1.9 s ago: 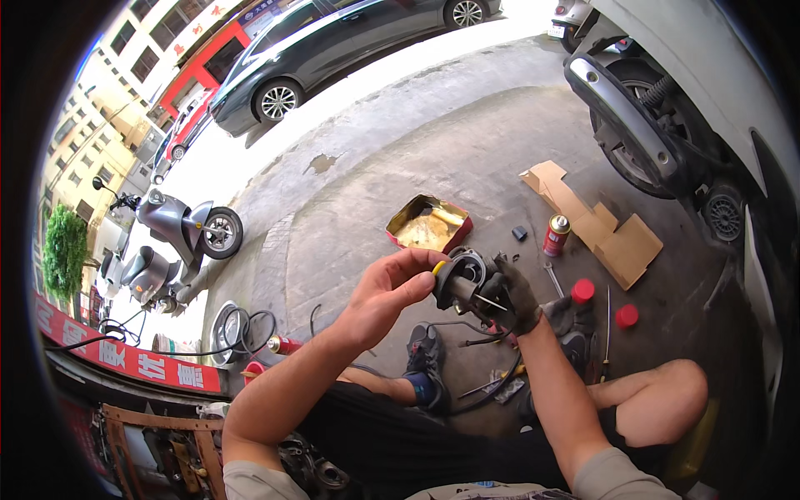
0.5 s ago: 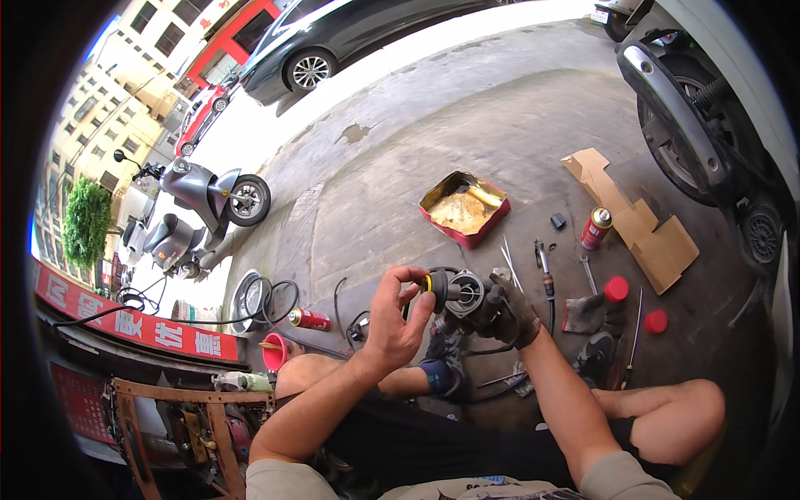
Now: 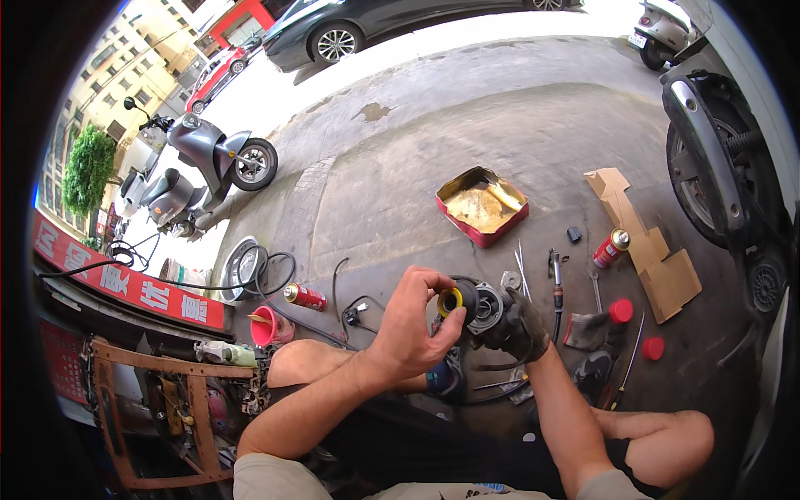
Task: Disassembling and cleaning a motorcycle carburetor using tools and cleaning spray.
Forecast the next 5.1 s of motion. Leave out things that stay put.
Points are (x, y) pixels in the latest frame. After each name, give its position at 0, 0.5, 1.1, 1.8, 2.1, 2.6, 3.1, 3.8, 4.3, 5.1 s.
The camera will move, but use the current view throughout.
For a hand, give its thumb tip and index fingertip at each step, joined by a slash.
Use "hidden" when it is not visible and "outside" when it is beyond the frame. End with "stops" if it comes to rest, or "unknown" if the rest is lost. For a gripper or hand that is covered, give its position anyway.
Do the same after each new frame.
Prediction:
metal carburetor body with hoses: (485, 310) (500, 323) (504, 324) (495, 315) stops
black diaphragm slide with yellow ring: (451, 301) (452, 321) (456, 321) (462, 314) (468, 306) (474, 309) (465, 303) stops
left hand: (457, 313)/(448, 283) (455, 339)/(455, 302) (460, 346)/(459, 299) (461, 337)/(466, 295) (465, 327)/(469, 290) (472, 328)/(475, 290) (461, 323)/(469, 285) stops
right hand: (504, 292)/(476, 296) (514, 291)/(478, 299) (521, 292)/(482, 298) (511, 291)/(475, 292) (501, 292)/(476, 296) (509, 289)/(480, 302) (503, 291)/(476, 294) (513, 288)/(481, 298) (493, 324)/(483, 303) (515, 288)/(480, 299)

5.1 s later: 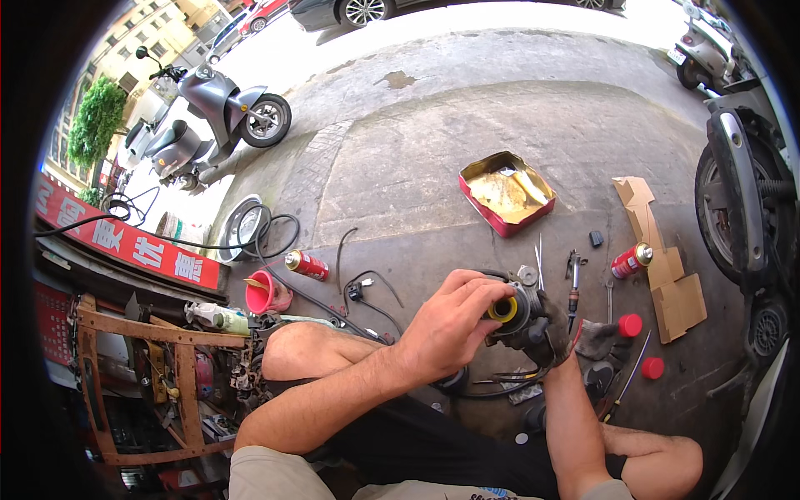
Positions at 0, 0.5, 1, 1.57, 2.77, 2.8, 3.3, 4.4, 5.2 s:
metal carburetor body with hoses: (521, 309) (512, 306) (506, 308) (500, 303) (503, 307) (505, 307) (508, 311) (508, 306) (502, 285)
black diaphragm slide with yellow ring: (502, 307) (498, 307) (493, 306) (489, 302) (500, 302) (502, 303) (512, 307) (511, 303) (497, 283)
left hand: (494, 325)/(511, 291) (486, 324)/(506, 292) (481, 324)/(503, 297) (478, 317)/(498, 292) (482, 314)/(502, 299) (481, 313)/(503, 298) (472, 314)/(507, 304) (473, 332)/(510, 321) (464, 304)/(488, 287)
right hand: (544, 289)/(505, 295) (533, 293)/(498, 293) (524, 291)/(493, 286) (524, 288)/(492, 278) (528, 285)/(493, 284) (529, 285)/(494, 284) (507, 310)/(493, 291) (521, 302)/(500, 288) (542, 281)/(513, 260)

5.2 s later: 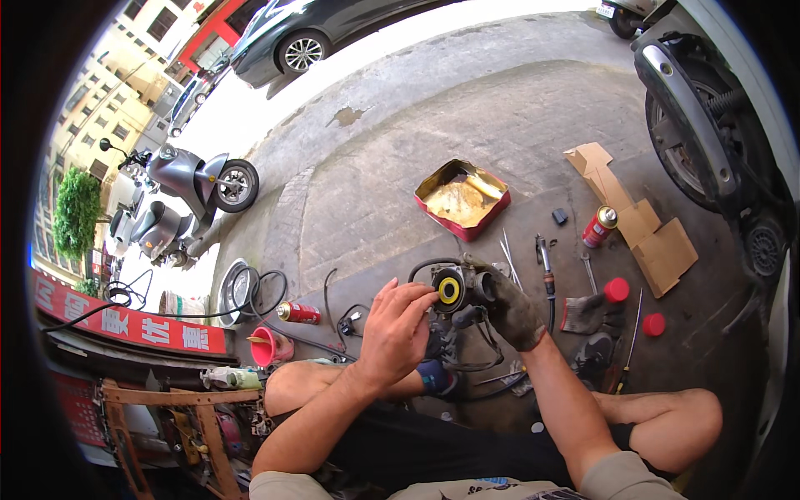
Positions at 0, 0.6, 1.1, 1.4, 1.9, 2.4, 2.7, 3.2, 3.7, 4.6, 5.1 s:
metal carburetor body with hoses: (458, 290) (447, 280) (440, 282) (448, 279) (485, 268) (511, 285) (505, 292) (494, 296) (489, 302) (498, 314) (490, 306)
black diaphragm slide with yellow ring: (449, 290) (426, 276) (416, 276) (422, 274) (467, 264) (517, 280) (511, 289) (499, 293) (492, 302) (496, 310) (490, 304)
left hand: (421, 316)/(436, 296) (410, 291)/(414, 270) (398, 290)/(400, 264) (406, 290)/(407, 263) (436, 298)/(446, 265) (396, 293)/(406, 273) (437, 304)/(447, 265) (486, 320)/(482, 264) (481, 318)/(480, 285) (477, 315)/(479, 293) (460, 308)/(474, 287)
right hand: (492, 277)/(464, 264) (473, 278)/(463, 259) (468, 278)/(458, 260) (477, 272)/(463, 257) (510, 264)/(489, 250) (498, 293)/(495, 268) (497, 296)/(490, 281) (506, 295)/(497, 288) (507, 291)/(489, 290) (509, 299)/(502, 302) (503, 297)/(503, 296)

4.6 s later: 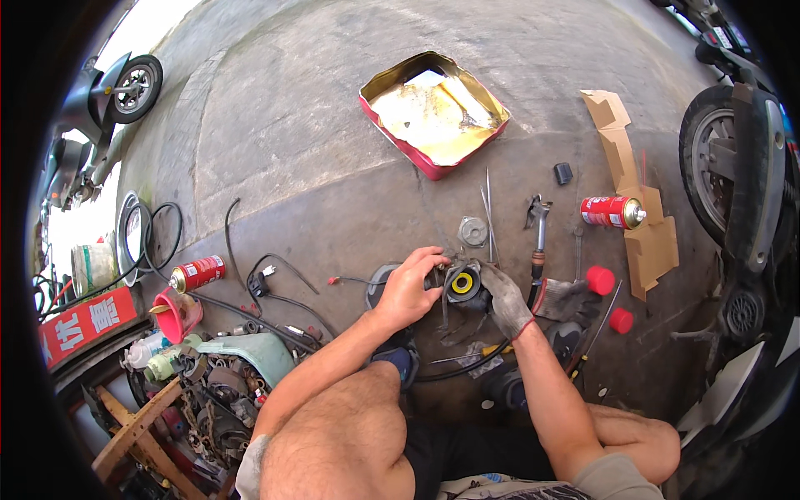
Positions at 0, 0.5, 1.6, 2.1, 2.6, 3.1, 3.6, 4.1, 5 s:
metal carburetor body with hoses: (464, 287) (455, 277) (447, 281) (446, 281) (447, 283) (448, 282) (441, 280) (430, 274) (430, 282)
black diaphragm slide with yellow ring: (462, 282) (456, 274) (445, 277) (444, 277) (444, 279) (446, 278) (437, 277) (425, 276) (426, 283)
left hand: (438, 289)/(445, 261) (417, 279)/(438, 249) (428, 266)/(425, 258) (426, 265)/(424, 256) (427, 265)/(425, 258) (429, 266)/(427, 257) (418, 266)/(416, 259) (407, 265)/(404, 258) (407, 272)/(407, 264)
right hand: (480, 269)/(467, 264) (475, 268)/(469, 256) (465, 278)/(467, 261) (463, 279)/(464, 261) (467, 276)/(465, 261) (473, 273)/(469, 260) (560, 325)/(562, 313) (653, 247)/(653, 244) (649, 206)/(647, 196)

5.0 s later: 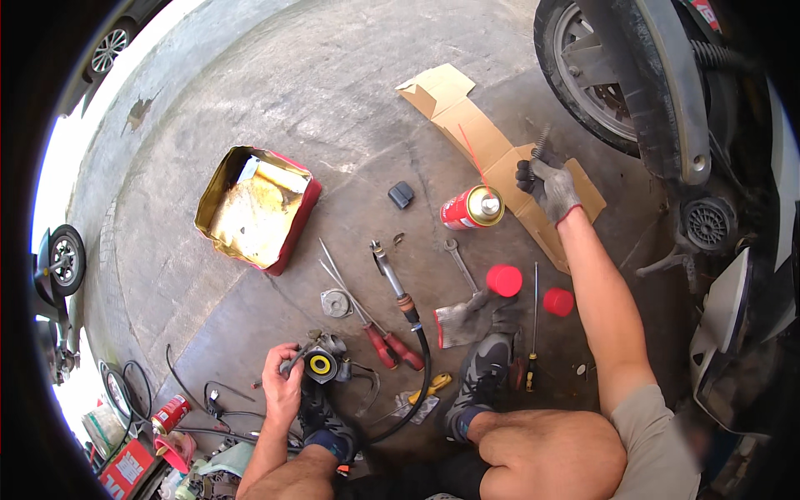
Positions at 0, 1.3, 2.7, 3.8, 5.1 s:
long coil spring: (541, 144) (386, 347) (289, 375) stops
round silver carburetor cover: (335, 302) (335, 302) (335, 302) (335, 302) (346, 263)
left hand: (300, 363)/(296, 357) (309, 346)/(304, 339) unknown
right hand: (530, 165)/(525, 153) (421, 333)/(415, 325) (341, 359)/(321, 353) (355, 296)/(332, 286) (347, 272)/(334, 255)

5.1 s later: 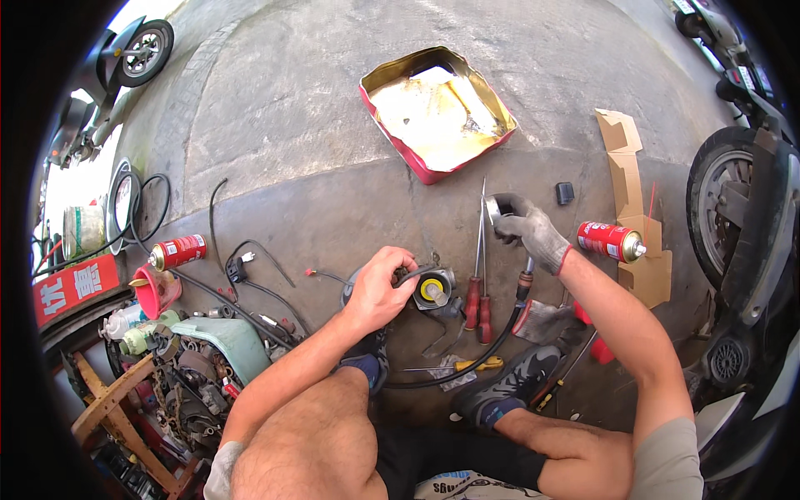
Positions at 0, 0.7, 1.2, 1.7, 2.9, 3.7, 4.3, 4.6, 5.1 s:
metal carburetor body with hoses: (434, 291) (430, 290) (425, 290) (410, 268) (405, 247) stops
black diaphragm slide with yellow ring: (431, 289) (427, 289) (423, 288) (405, 264) (407, 230) (407, 230) hidden hidden hidden
long coil spring: (435, 294) (435, 294) (419, 294) (391, 253) hidden hidden hidden hidden hidden
round silver carburetor cover: (498, 216) (511, 225) (507, 222) (502, 216) (474, 203) (428, 198) (414, 89) (417, 88) (427, 95)
red spray can with straw: (610, 241) (610, 241) (610, 241) (610, 241) (610, 241) (610, 241) (604, 232) (603, 260) (537, 247)
left hand: (414, 277)/(410, 268) (411, 276)/(409, 268) (405, 283)/(403, 267) (383, 272)/(386, 251) (349, 210)/(352, 199) (408, 191)/(399, 194) (404, 76)/(385, 82) (406, 77)/(389, 81) (416, 84)/(400, 86)
right hand: (498, 225)/(488, 202) (541, 219)/(497, 213) (535, 214)/(499, 214) (530, 208)/(496, 209) (503, 189)/(469, 195) (564, 245)/(571, 215) (594, 230)/(631, 222) (596, 245)/(644, 215) (524, 235)/(566, 182)

